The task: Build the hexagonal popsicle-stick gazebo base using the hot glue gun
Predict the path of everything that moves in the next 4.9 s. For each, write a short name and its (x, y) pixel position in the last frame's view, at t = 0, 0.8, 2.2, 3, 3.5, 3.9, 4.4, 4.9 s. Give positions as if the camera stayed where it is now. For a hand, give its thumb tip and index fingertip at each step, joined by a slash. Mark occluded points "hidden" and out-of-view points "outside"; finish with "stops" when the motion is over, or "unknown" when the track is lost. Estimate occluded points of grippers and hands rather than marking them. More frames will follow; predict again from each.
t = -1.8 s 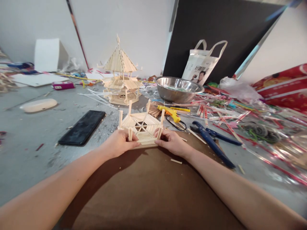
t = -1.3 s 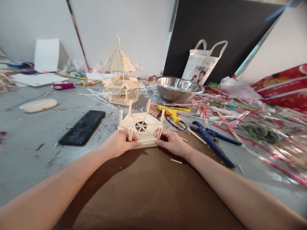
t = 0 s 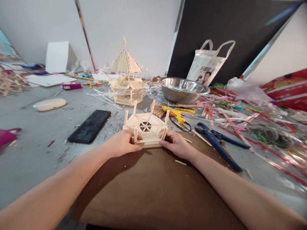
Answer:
yellow hot glue gun: (176, 114) (176, 114) (176, 113) (193, 107) (209, 119) (211, 133) (184, 145) (184, 145)
right hand: (160, 142)/(160, 141) (160, 142)/(159, 140) (180, 113)/(181, 115) (186, 116)/(187, 116) (198, 130)/(196, 127) (198, 147)/(197, 140) (182, 153)/(186, 153) (182, 153)/(186, 153)

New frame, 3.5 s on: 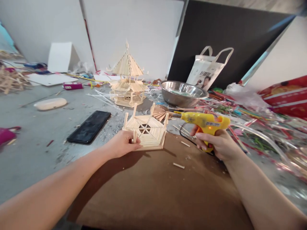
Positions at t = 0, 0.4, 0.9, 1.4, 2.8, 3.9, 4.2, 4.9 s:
yellow hot glue gun: (206, 124) (208, 138) (182, 148) (182, 148) (177, 120) stops
right hand: (196, 134)/(194, 131) (196, 150)/(195, 144) (180, 156)/(184, 156) (180, 156)/(183, 156) (176, 130)/(176, 128) (157, 146)/(157, 144) stops

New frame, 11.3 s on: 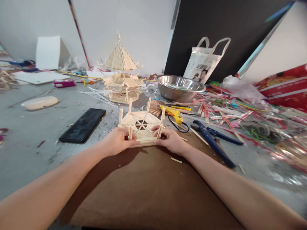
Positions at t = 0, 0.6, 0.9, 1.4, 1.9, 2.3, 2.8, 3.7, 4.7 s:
yellow hot glue gun: (175, 114) (175, 114) (175, 114) (175, 114) (175, 114) (175, 114) (175, 113) (189, 100) (161, 133)
left hand: (137, 142)/(135, 143) (138, 142)/(135, 141) (138, 142)/(135, 141) (138, 145)/(136, 140) (131, 128)/(135, 135) (133, 145)/(133, 139) (133, 144)/(133, 143) stops
right hand: (154, 141)/(154, 139) (154, 142)/(154, 139) (154, 142)/(153, 138) (154, 144)/(152, 136) (156, 141)/(153, 133) (158, 140)/(155, 133) (180, 115)/(179, 117) (180, 115)/(183, 111) (161, 145)/(156, 139)

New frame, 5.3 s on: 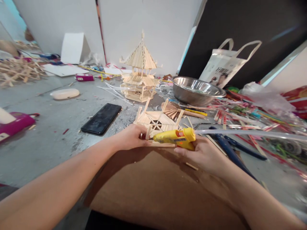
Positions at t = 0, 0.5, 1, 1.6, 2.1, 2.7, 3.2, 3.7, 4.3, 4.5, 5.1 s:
yellow hot glue gun: (177, 137) (177, 136) (177, 136) (178, 137) (179, 137) (185, 134) (203, 123) (204, 119) (187, 119) stops
right hand: (176, 148)/(171, 142) (176, 148)/(171, 139) (176, 148)/(171, 139) (177, 148)/(173, 143) (177, 147)/(173, 142) (180, 145)/(176, 138) (194, 133)/(197, 136) (199, 119)/(199, 122) (187, 120)/(185, 127) (190, 121)/(190, 125) (194, 124)/(191, 125)

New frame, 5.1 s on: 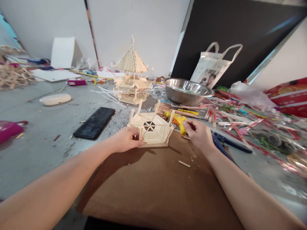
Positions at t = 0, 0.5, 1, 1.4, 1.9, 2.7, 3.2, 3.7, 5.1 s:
yellow hot glue gun: (179, 121) (179, 121) (178, 120) (181, 117) (208, 107) (194, 121) (185, 130) (173, 138) (185, 133)
right hand: (185, 123)/(183, 125) (184, 123)/(183, 123) (179, 122)/(180, 127) (182, 121)/(181, 124) (203, 117)/(203, 116) (186, 139)/(182, 132) (181, 144)/(178, 142) (172, 150)/(164, 141) (181, 145)/(174, 138)

